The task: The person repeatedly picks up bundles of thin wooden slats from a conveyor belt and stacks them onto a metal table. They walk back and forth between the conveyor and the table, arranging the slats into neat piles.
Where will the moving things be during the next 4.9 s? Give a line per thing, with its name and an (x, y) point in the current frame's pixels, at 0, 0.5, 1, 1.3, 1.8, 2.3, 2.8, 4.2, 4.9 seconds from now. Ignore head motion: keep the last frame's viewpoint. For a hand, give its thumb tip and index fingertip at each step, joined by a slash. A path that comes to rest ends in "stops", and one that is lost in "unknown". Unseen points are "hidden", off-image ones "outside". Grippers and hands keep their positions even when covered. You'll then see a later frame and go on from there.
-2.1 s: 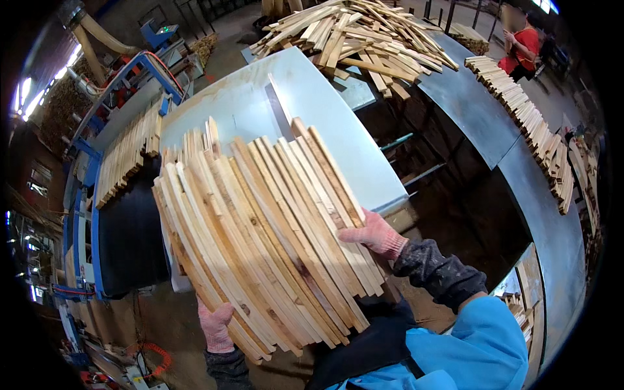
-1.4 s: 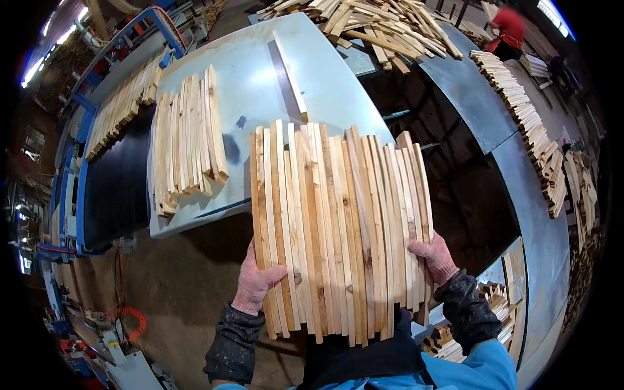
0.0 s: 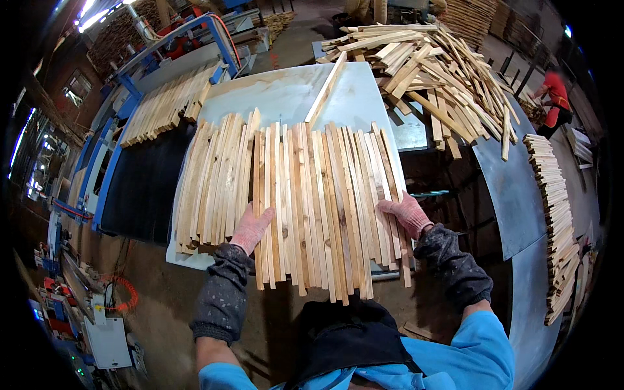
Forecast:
large bundle of thin wooden slats: (327, 208) (325, 203) (323, 204) (325, 205) (321, 201) (310, 200) (311, 200) (317, 188) (319, 187)
single long wooden board: (327, 88) (327, 88) (327, 88) (328, 76) (322, 84) (312, 88) stops
left hand: (274, 209)/(262, 204) (257, 204)/(249, 206) (294, 131)/(283, 121) (322, 114)/(314, 111) (275, 99)/(276, 94) (260, 104)/(254, 87) (256, 304)/(269, 289) (346, 270)/(347, 257) (282, 305)/(284, 301)
right hand: (381, 204)/(384, 196) (379, 198)/(381, 191) (368, 197)/(391, 195) (375, 197)/(399, 196) (376, 198)/(396, 196) (378, 194)/(404, 189) (381, 219)/(401, 196) (382, 198)/(393, 183) (358, 273)/(381, 231)

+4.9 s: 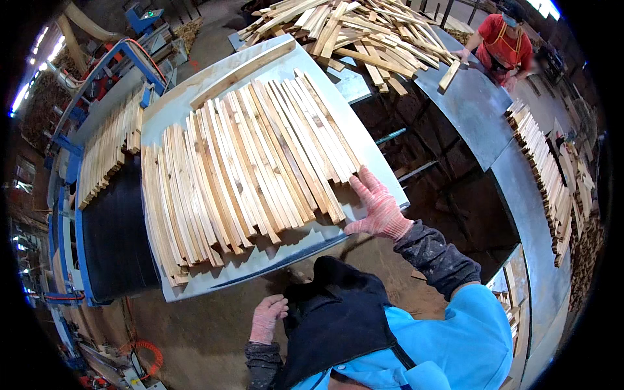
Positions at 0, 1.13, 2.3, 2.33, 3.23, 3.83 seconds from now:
large bundle of thin wooden slats: (273, 156) (249, 157) (249, 157) (249, 157) hidden hidden
left hand: (281, 301)/(282, 298) (156, 259)/(150, 250) (186, 333)/(188, 330) (200, 340)/(203, 337) outside outside
right hand: (348, 231)/(354, 177) (325, 115)/(343, 108) (195, 163)/(190, 138) (183, 173)/(176, 149) (222, 353)/(224, 353) outside

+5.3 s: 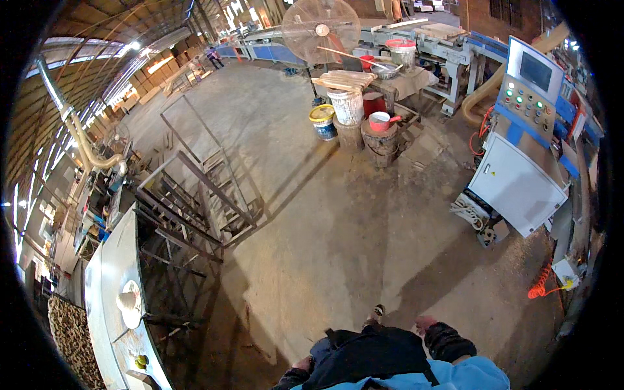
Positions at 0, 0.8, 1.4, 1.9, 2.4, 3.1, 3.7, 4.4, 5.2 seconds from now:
left hand: (316, 360)/(314, 358) (306, 296)/(305, 294) (301, 280)/(301, 282) (307, 292)/(310, 289) (304, 296)/(302, 293) (310, 297)/(311, 292) (314, 296)/(316, 293) (311, 293)/(312, 290) (346, 274)/(348, 270)
right hand: (414, 324)/(414, 329) (404, 328)/(405, 326) (387, 327)/(392, 326) (391, 333)/(393, 333) (381, 334)/(381, 333) (384, 331)/(386, 329) (389, 330)/(393, 330) (381, 329)/(383, 326) (370, 322)/(373, 325)

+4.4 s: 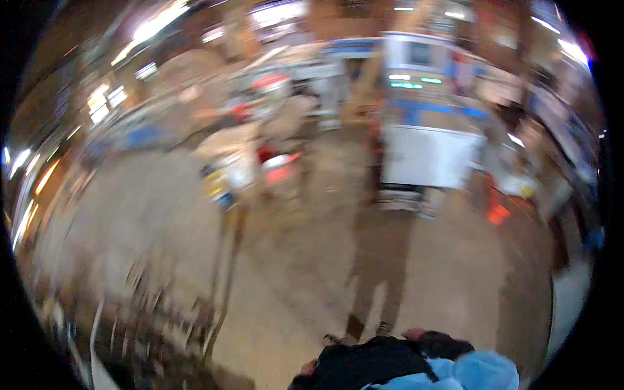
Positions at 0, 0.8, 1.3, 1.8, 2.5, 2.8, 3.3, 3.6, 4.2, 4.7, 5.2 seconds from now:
left hand: (323, 359)/(321, 356) (342, 326)/(340, 321) (348, 320)/(347, 315) (339, 331)/(338, 326) (328, 363)/(324, 358) (334, 359)/(330, 356) (332, 360)/(328, 356) (327, 358)/(325, 357) (328, 356)/(328, 352) stops
right hand: (403, 339)/(402, 335) (389, 342)/(393, 342) (389, 337)/(389, 335) (396, 340)/(394, 338) (412, 340)/(414, 337) (416, 334)/(417, 332) (412, 333)/(414, 331) (408, 336)/(411, 334) (411, 333)/(410, 331) stops

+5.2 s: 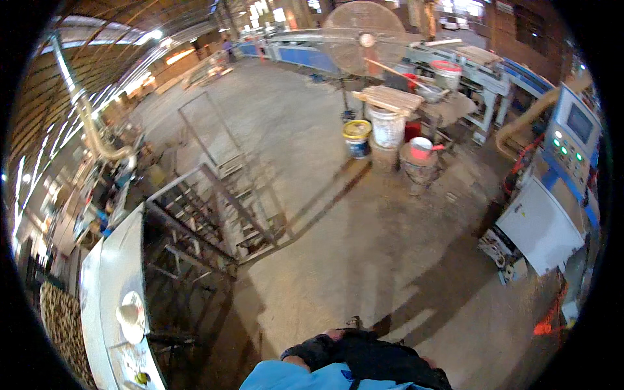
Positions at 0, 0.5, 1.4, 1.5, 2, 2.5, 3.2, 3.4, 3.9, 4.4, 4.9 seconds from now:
left hand: (342, 337)/(344, 331) (329, 340)/(329, 334) (335, 336)/(335, 332) (331, 336)/(330, 332) (333, 338)/(331, 334) (337, 342)/(338, 336) (339, 341)/(342, 335) (338, 340)/(339, 336) (336, 340)/(338, 333) (325, 335)/(324, 330) (391, 347)/(389, 341)
right hand: (412, 361)/(413, 358) (402, 364)/(404, 361) (402, 362)/(400, 360) (398, 362)/(398, 359) (398, 364)/(399, 361) (401, 368)/(404, 366) (405, 365)/(406, 363) (404, 365)/(405, 364) (402, 364)/(402, 362) (387, 368)/(386, 367) outside

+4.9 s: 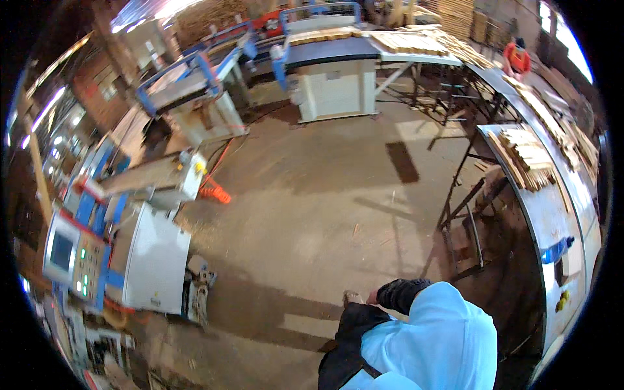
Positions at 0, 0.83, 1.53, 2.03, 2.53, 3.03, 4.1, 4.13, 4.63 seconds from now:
left hand: (322, 355)/(320, 356) (303, 260)/(301, 267) (318, 170)/(318, 177) (319, 161)/(316, 172) (299, 154)/(301, 161) (309, 124)/(308, 126) (369, 50)/(368, 53) (369, 51)/(367, 54) (370, 55)/(364, 52)
right hand: (367, 303)/(371, 301) (395, 251)/(396, 255) (403, 204)/(403, 207) (398, 161)/(400, 161) (374, 154)/(375, 155) (370, 144)/(370, 146) (403, 133)/(404, 137) (406, 130)/(407, 135) (441, 86)/(446, 91)

